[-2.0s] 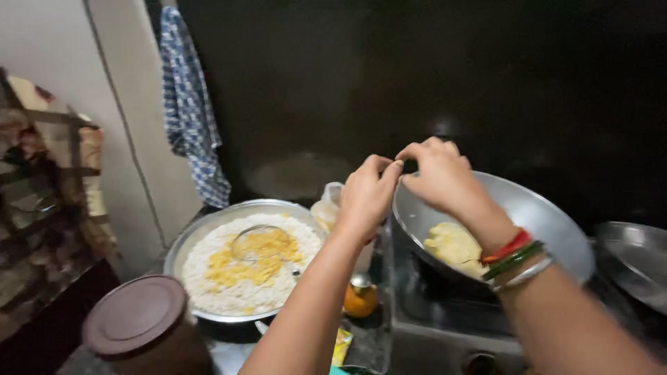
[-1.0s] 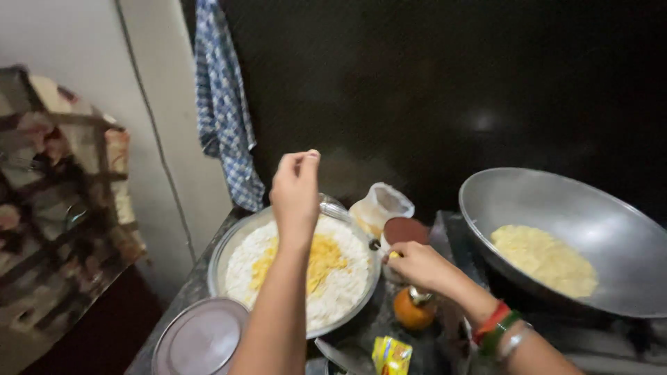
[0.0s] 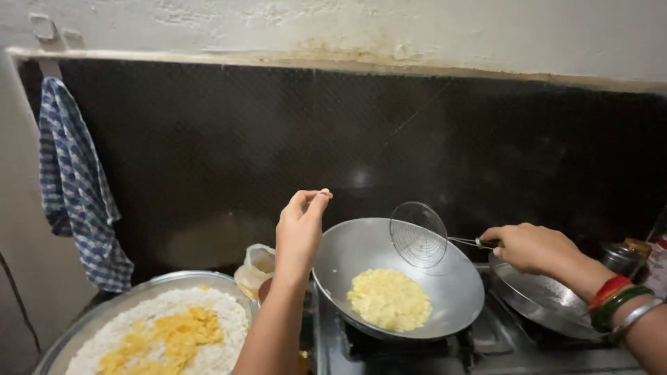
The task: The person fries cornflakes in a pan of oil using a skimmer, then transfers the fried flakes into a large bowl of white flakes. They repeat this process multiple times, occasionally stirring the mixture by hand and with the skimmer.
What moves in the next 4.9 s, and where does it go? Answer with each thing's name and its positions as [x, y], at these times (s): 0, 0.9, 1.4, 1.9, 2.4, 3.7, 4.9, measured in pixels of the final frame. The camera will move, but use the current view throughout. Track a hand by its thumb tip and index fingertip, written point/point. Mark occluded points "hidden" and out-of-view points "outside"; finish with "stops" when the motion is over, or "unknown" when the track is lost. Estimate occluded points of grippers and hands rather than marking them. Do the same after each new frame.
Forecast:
wire skimmer with yellow handle: [442, 237] [454, 237] [416, 270] [420, 256] [415, 271] [440, 263] [415, 290]
batch of yellow cornflakes: [390, 300] [390, 300] [377, 304] [390, 298] [390, 295] [390, 297] [362, 295]
left hand: [323, 193]/[324, 196] [345, 206]/[342, 210] [346, 205]/[342, 209] [345, 205]/[341, 211] [344, 208]/[343, 213] [349, 207]/[346, 212] [336, 216]/[336, 221]
right hand: [493, 254]/[486, 241] [509, 265]/[495, 252] [489, 289]/[473, 277] [495, 281]/[479, 267] [480, 284]/[463, 275] [491, 276]/[478, 266] [484, 290]/[464, 291]

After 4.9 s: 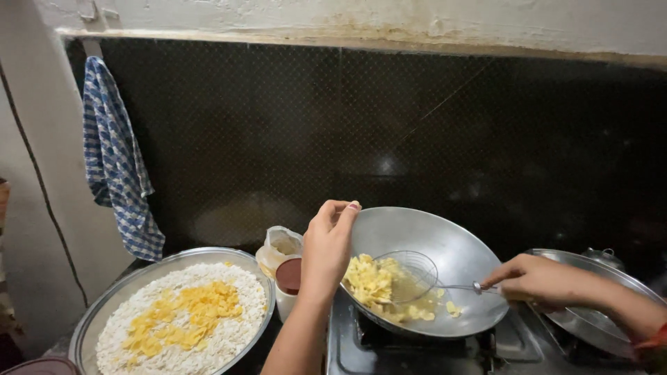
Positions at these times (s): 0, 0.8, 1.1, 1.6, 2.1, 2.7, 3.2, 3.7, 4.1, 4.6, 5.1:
wire skimmer with yellow handle: [431, 284] [451, 261] [460, 265] [432, 288] [425, 286] [452, 263] [451, 276] [432, 282] [436, 271] [456, 246] [443, 282]
batch of yellow cornflakes: [377, 285] [399, 287] [401, 288] [371, 288] [371, 287] [398, 279] [392, 294] [373, 285] [381, 281] [401, 267] [394, 295]
left hand: [353, 205]/[353, 210] [351, 203]/[352, 207] [351, 203]/[350, 208] [347, 204]/[347, 209] [347, 205]/[347, 208] [348, 204]/[347, 207] [346, 206]/[345, 209] [341, 207]/[341, 209] stops
right hand: [508, 291]/[486, 290] [531, 268]/[516, 266] [540, 270]/[532, 263] [506, 288]/[492, 290] [499, 284]/[486, 289] [517, 266]/[509, 272] [524, 278]/[506, 273] [505, 279]/[494, 287] [506, 264]/[500, 280] [515, 259]/[511, 258] [510, 284]/[504, 281]

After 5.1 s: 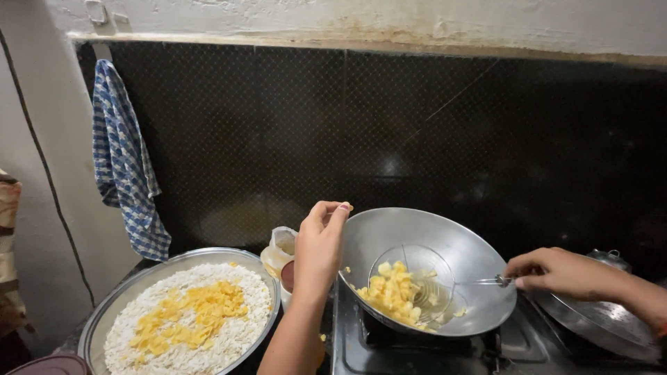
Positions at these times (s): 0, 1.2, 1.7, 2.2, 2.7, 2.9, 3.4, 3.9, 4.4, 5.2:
wire skimmer with yellow handle: [446, 281] [447, 257] [435, 253] [462, 285] [444, 290] [444, 290] [446, 293] [450, 293] stops
batch of yellow cornflakes: [397, 294] [396, 272] [392, 277] [406, 298] [392, 296] [400, 296] [411, 308] stops
left hand: [343, 205]/[343, 208] [343, 208]/[344, 209] [348, 208]/[349, 210] [347, 209]/[349, 209] [375, 270]/[381, 239] [393, 303]/[396, 262] [411, 316]/[401, 259] [424, 320]/[417, 262] [428, 313]/[415, 245] [405, 284]/[411, 247]
right hand: [513, 283]/[507, 280] [509, 264]/[501, 262] [499, 267]/[492, 260] [530, 286]/[527, 287] [518, 286]/[512, 294] [516, 287]/[512, 295] [520, 290]/[513, 294] [520, 290]/[516, 295] [522, 289]/[520, 300] [522, 289]/[519, 300]

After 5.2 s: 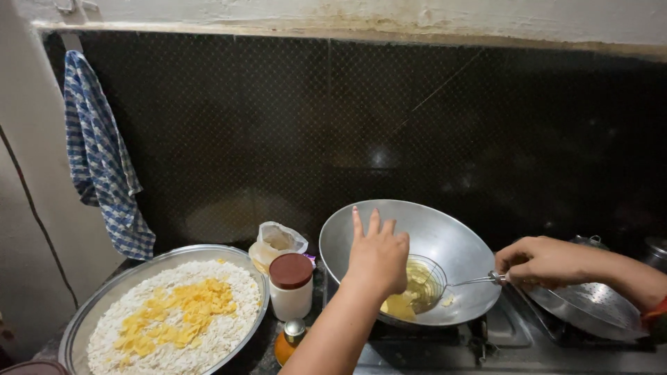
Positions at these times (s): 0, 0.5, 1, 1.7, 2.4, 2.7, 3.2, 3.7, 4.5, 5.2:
wire skimmer with yellow handle: [441, 284] [438, 273] [440, 248] [429, 241] [411, 247] [412, 246] [419, 234] [418, 237] stops
batch of yellow cornflakes: [399, 303] [389, 286] [389, 262] [353, 232] [356, 237] [362, 240] [364, 222] [363, 225] [363, 231] [359, 235]
left hand: [393, 277]/[398, 240] [380, 241]/[385, 218] [369, 227]/[373, 215] [407, 247]/[411, 227] [474, 286]/[481, 255] [474, 294]/[487, 262] [484, 285]/[495, 248] [491, 284]/[497, 249] [490, 290]/[500, 248] [489, 293]/[498, 252]
right hand: [508, 278]/[506, 289] [512, 274]/[505, 279] [511, 250]/[508, 257] [486, 264]/[495, 264] [479, 278]/[474, 259] [490, 274]/[480, 262] [496, 272]/[490, 257] [492, 264]/[486, 242] [493, 263]/[490, 247] [493, 271]/[491, 244]

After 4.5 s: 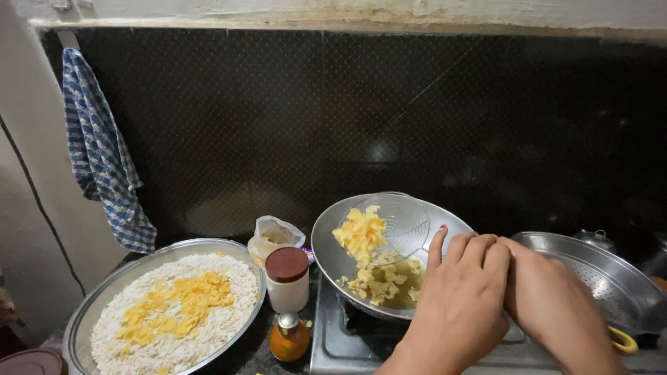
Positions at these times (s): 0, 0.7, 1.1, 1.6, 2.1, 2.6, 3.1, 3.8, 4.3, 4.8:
wire skimmer with yellow handle: [419, 240] [416, 240] [415, 242] [419, 229] [365, 212] [226, 232] [214, 235] [424, 200] [436, 239] [421, 249]
batch of yellow cornflakes: [361, 233] [357, 237] [356, 240] [355, 221] [294, 212] [136, 235] [188, 314] stops
left hand: [490, 295]/[501, 252] [489, 297]/[499, 256] [490, 304]/[500, 258] [493, 298]/[506, 250] [427, 263]/[430, 228] [179, 237]/[180, 216] [147, 235]/[152, 216] [321, 201]/[322, 184] [391, 209]/[391, 193] [387, 204]/[388, 190]
right hand: [495, 267]/[493, 249] [495, 274]/[494, 246] [499, 270]/[494, 256] [495, 270]/[497, 247] [440, 248]/[443, 226] [260, 243]/[257, 231] [254, 253]/[253, 244] [486, 215]/[488, 213] [492, 250]/[501, 253] [474, 248]/[485, 268]

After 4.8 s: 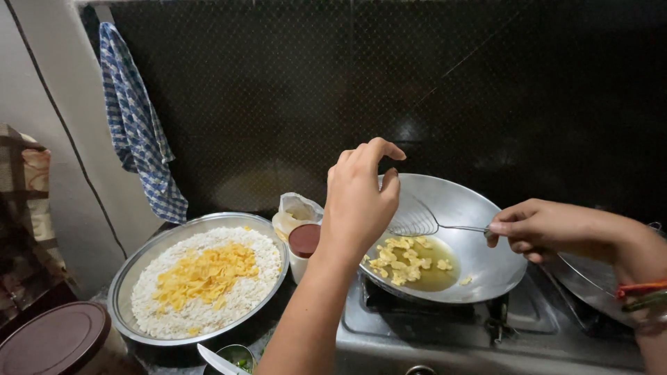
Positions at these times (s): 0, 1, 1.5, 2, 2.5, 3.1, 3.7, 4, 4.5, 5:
wire skimmer with yellow handle: [432, 224] [453, 253] [456, 235] [446, 233] [470, 273] [472, 235] [476, 226] [456, 250] [447, 241] [452, 272]
right hand: [489, 224]/[499, 246] [508, 241]/[525, 264] [497, 238]/[510, 247] [510, 230]/[523, 247] [531, 255]/[553, 277] [514, 238]/[529, 246] [545, 233]/[558, 227] [522, 252]/[528, 246] [500, 244]/[514, 259] [514, 264]/[529, 282]

